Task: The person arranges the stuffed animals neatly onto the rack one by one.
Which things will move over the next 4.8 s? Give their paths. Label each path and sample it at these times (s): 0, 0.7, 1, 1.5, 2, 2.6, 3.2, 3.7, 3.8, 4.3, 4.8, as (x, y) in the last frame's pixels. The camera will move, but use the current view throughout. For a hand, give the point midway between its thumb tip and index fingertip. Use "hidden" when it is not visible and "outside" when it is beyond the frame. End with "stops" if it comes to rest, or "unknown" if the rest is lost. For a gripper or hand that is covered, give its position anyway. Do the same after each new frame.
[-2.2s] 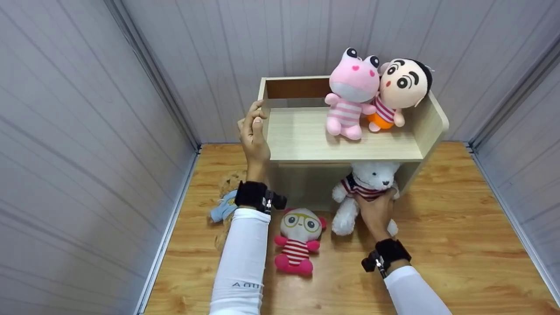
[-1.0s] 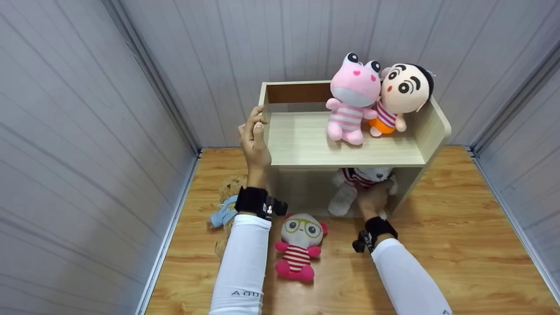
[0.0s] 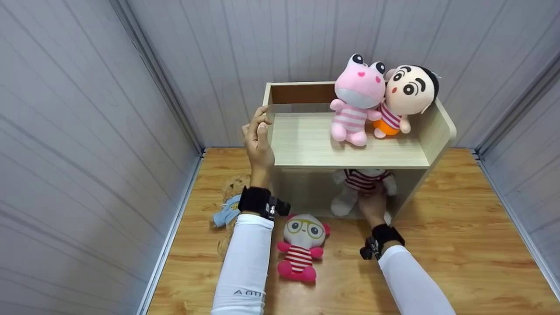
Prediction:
left hand: (264, 123) (265, 123) (264, 123) (264, 123) (264, 123) (264, 123) (263, 123) (265, 121) (264, 123) (276, 182) (307, 227)

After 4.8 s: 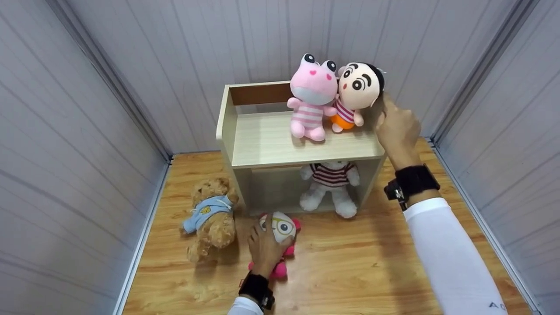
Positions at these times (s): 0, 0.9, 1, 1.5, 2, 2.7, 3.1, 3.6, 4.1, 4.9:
pink panda plush with yellow glasses: (277, 243) (278, 243) (277, 243) (276, 244) (274, 243) (278, 215) (264, 169) (257, 129) (264, 119) (259, 111)
left hand: (278, 224) (277, 226) (277, 227) (276, 229) (272, 228) (270, 202) (251, 161) (244, 121) (258, 116) (253, 110)

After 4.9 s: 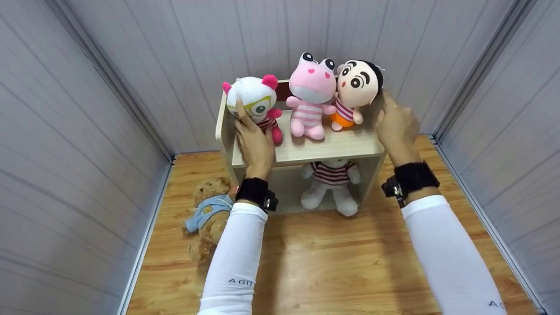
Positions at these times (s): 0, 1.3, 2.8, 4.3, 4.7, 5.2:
left hand: (253, 110) (253, 127) (266, 164) (222, 201) (213, 207) (213, 215)

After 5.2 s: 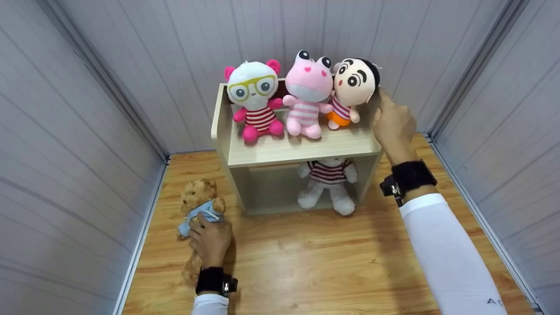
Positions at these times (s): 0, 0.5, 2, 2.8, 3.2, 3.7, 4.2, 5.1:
brown teddy bear in blue shirt: (203, 220) (204, 221) (207, 223) (207, 224) (207, 224) (207, 227) (205, 232) (221, 240)
left hand: (209, 215) (206, 216) (204, 221) (204, 222) (204, 225) (204, 227) (202, 232) (221, 237)

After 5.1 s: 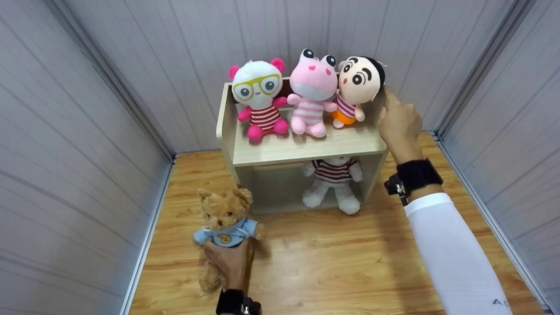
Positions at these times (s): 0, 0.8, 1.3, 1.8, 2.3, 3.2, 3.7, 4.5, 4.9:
brown teddy bear in blue shirt: (227, 238) (263, 229) (268, 223) (272, 213) (272, 200) (278, 188) stops
left hand: (226, 235) (263, 225) (268, 220) (272, 209) (270, 195) (273, 182) (274, 182) (280, 186) (280, 189)

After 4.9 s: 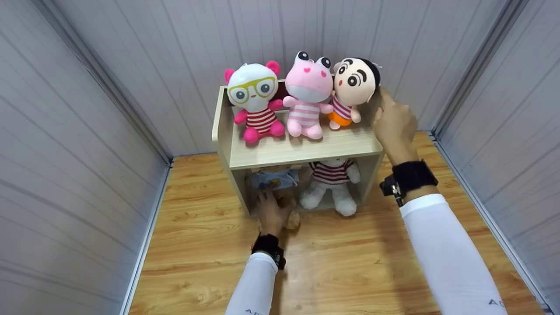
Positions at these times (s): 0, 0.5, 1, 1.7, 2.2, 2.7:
left hand: (277, 191) (277, 194) (276, 193) (280, 195) (278, 194) (247, 194)

